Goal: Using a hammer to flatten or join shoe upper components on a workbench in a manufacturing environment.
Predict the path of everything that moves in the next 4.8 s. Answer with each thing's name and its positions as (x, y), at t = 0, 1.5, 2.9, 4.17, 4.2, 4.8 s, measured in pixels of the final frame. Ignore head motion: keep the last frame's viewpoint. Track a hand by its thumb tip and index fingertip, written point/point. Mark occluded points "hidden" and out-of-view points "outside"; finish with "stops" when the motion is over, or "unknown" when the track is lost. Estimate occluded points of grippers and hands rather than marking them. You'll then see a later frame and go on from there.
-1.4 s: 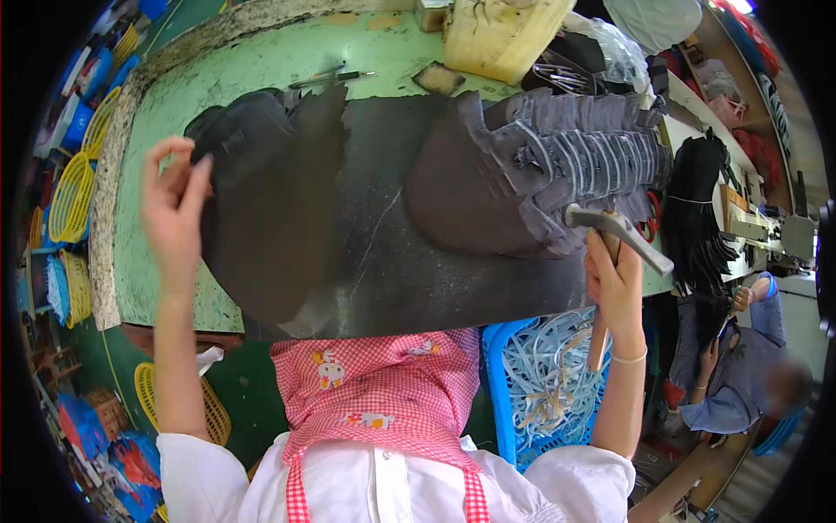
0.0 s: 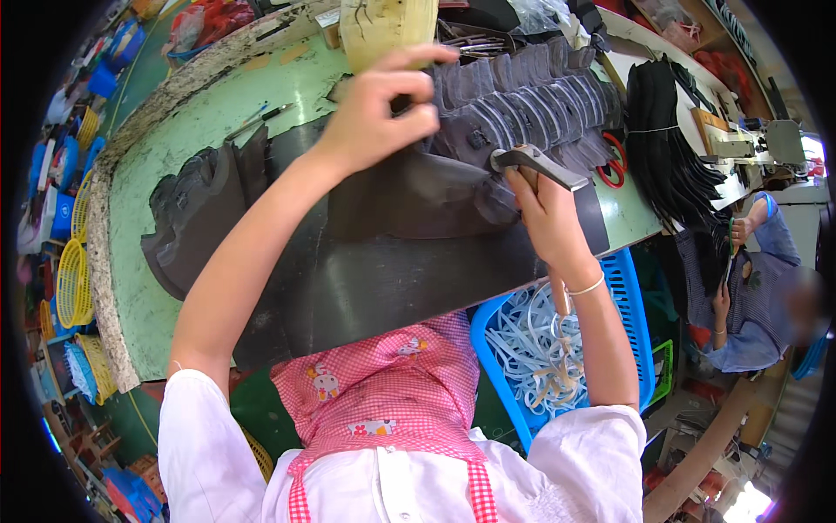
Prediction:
metal hammer with wooden handle: (542, 183) (456, 297) (424, 294) (470, 270) (474, 276) (468, 289)
dark shoe upper: (425, 190) (369, 332) (375, 340) (387, 333) stops
left hand: (421, 108)/(407, 111) (372, 286)/(359, 280) (363, 308)/(364, 298) (376, 291)/(379, 283) (385, 281)/(390, 273) (374, 289)/(374, 284)
right hand: (512, 177)/(510, 168) (433, 305)/(442, 297) (399, 306)/(400, 295) (443, 304)/(441, 292) (454, 305)/(454, 294) (446, 316)/(438, 287)

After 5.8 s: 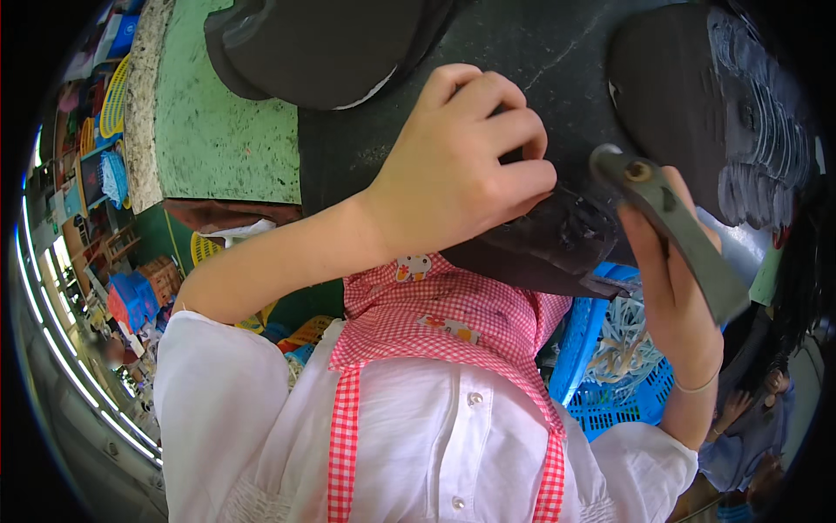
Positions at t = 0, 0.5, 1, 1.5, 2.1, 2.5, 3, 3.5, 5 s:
metal hammer with wooden handle: (667, 218) (645, 216) (631, 230) (665, 208) (791, 200) (769, 126) (769, 154) (771, 156) (660, 274)
dark shoe upper: (677, 105) (677, 105) (677, 105) (677, 105) hidden hidden hidden (752, 172) (543, 241)
left hand: (527, 194)/(538, 181) (526, 200)/(531, 184) (523, 211)/(535, 193) (518, 216)/(535, 194) (723, 95)/(744, 58) (704, 89)/(716, 49) (714, 93)/(713, 56) (778, 149)/(776, 122) (567, 203)/(568, 197)
right hand: (619, 219)/(628, 201) (603, 223)/(619, 215) (589, 230)/(606, 212) (628, 207)/(630, 194) (789, 156)/(773, 152) (755, 113)/(751, 108) (759, 127)/(745, 114) (762, 132)/(753, 129) (623, 267)/(635, 263)

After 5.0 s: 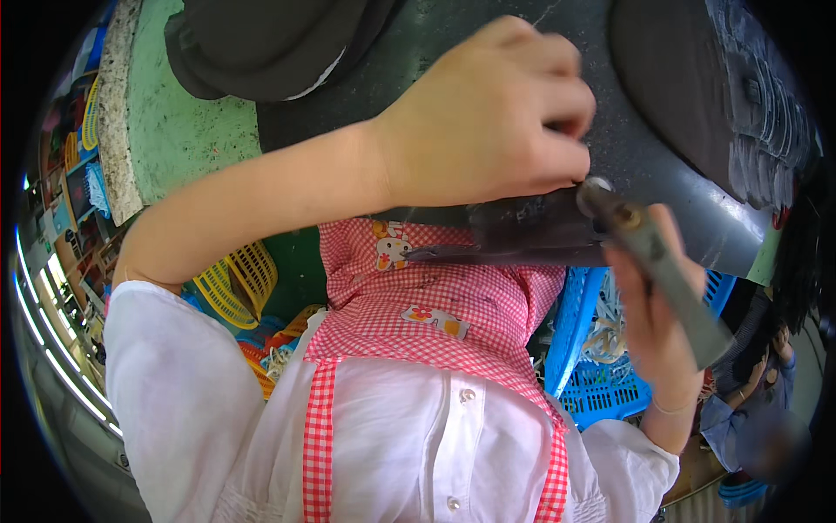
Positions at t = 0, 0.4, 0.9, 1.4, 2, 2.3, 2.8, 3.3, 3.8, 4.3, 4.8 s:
metal hammer with wooden handle: (653, 258) (658, 243) (625, 256) (640, 234) (639, 233) (650, 232) (677, 249) (659, 240) (638, 228) (663, 192) (681, 192)
dark shoe upper: (522, 225) (520, 224) (509, 230) (528, 229) (508, 231) (512, 229) (510, 224) (510, 219) (506, 223) (511, 224) (519, 230)
left hand: (547, 182)/(548, 176) (518, 176)/(537, 162) (508, 193)/(527, 184) (501, 202)/(522, 193) (482, 207)/(497, 196) (486, 201)/(500, 191) (546, 170)/(568, 157) (543, 161)/(562, 150) (524, 153)/(540, 139) (513, 169)/(524, 146) (524, 168)/(529, 157)
right hand: (613, 251)/(626, 246) (607, 249)/(625, 235) (607, 239)/(610, 221) (595, 230)/(618, 215) (593, 244)/(597, 209) (604, 242)/(614, 227) (645, 247)/(648, 235) (620, 241)/(636, 229) (606, 222)/(616, 213) (618, 198)/(618, 187) (628, 191)/(631, 177)

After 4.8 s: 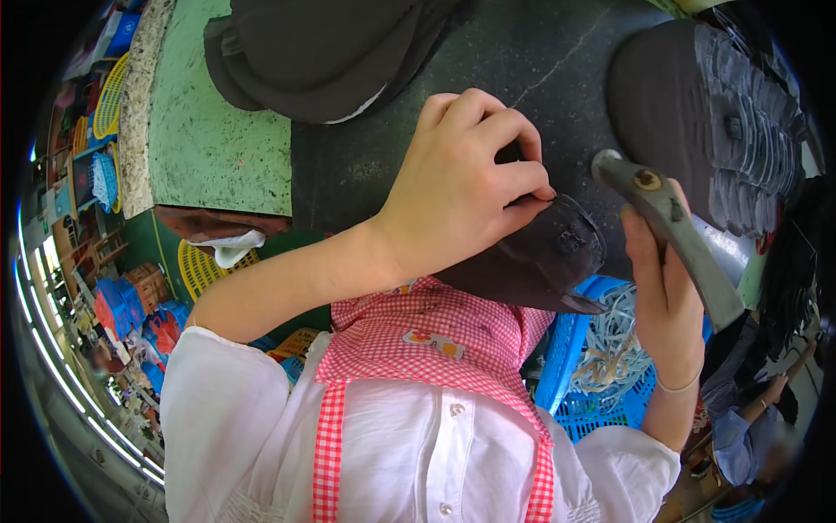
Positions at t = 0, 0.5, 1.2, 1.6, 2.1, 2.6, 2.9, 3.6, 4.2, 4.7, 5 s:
metal hammer with wooden handle: (667, 222) (645, 221) (774, 223) (755, 209) (755, 204) (759, 234) (635, 311) (633, 303) (650, 271) (630, 279) (673, 265)
dark shoe upper: (522, 258) (535, 265) outside (359, 59) stops
dark shoe upper: (669, 115) (669, 115) (669, 115) (651, 111) outside (651, 243) (525, 243) (531, 265) (533, 253) (526, 259) (535, 258)
left hand: (530, 202)/(535, 192) (538, 231)/(542, 202) outside (709, 145)/(715, 98) unknown
right hand: (621, 223)/(624, 211) (609, 227)/(623, 221) (775, 192)/(764, 199) (755, 171)/(740, 174) (751, 175)/(739, 172) (752, 204)/(742, 192) (604, 314)/(615, 302) (591, 299)/(613, 285) (607, 266)/(622, 258) (593, 268)/(605, 255) (625, 255)/(630, 236)

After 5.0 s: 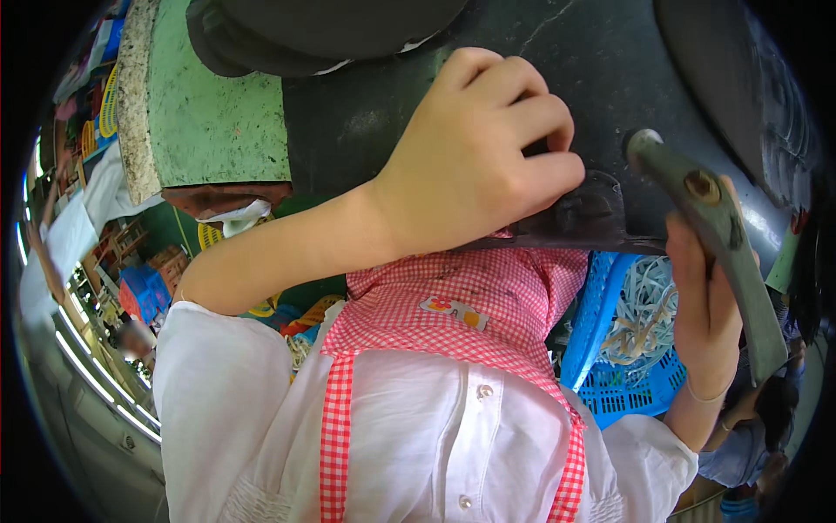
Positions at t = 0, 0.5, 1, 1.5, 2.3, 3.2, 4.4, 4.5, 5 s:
metal hammer with wooden handle: (716, 235) (693, 218) (654, 241) (713, 252) (708, 195) (698, 187) (804, 186) (803, 192) (802, 198)
dark shoe upper: (562, 220) (560, 218) (541, 221) (548, 213) (552, 220) (566, 225) (355, 0) stops
dark shoe upper: (718, 78) (718, 78) (718, 78) (718, 78) (718, 78) (718, 78) (718, 78) (703, 66) hidden
left hand: (546, 184)/(549, 176) (532, 193)/(544, 185) (531, 195)/(536, 188) (614, 155)/(624, 140) (568, 146)/(571, 133) (560, 164)/(562, 151) unknown
right hand: (663, 219)/(668, 198) (646, 224)/(656, 166) (616, 253)/(614, 205) (681, 247)/(676, 235) (653, 212)/(677, 195) (657, 190)/(660, 177) (806, 158)/(796, 169) stops

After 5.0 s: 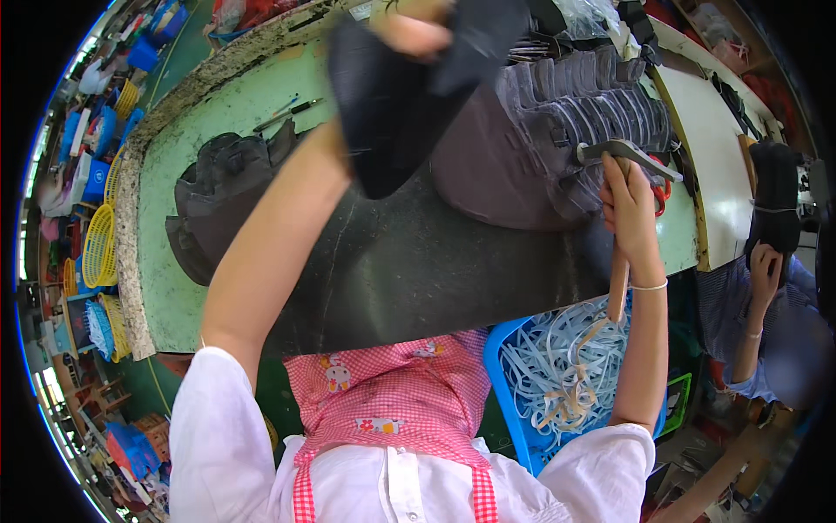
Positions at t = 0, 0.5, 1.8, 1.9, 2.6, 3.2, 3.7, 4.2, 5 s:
metal hammer with wooden handle: (624, 183) (602, 208) (480, 331) (482, 318) (475, 313) (468, 317) (478, 296) (495, 312) (472, 286)
dark shoe upper: (411, 92) (398, 290) (408, 335) (407, 339) (407, 342) (414, 341) (412, 334) (409, 344) (399, 339)
left hand: (475, 98)/(487, 102) (451, 277)/(426, 270) (400, 291)/(404, 279) (396, 301)/(397, 292) (387, 324)/(387, 314) (378, 328)/(381, 319) (383, 307)/(384, 298) (402, 296)/(395, 290) (386, 287)/(377, 284)
right hand: (606, 157)/(604, 172) (581, 201)/(575, 206) (451, 340)/(461, 331) (450, 326)/(463, 314) (440, 326)/(449, 317) (438, 319)/(444, 303) (450, 305)/(452, 297) (464, 313)/(474, 306) (448, 310)/(436, 280)

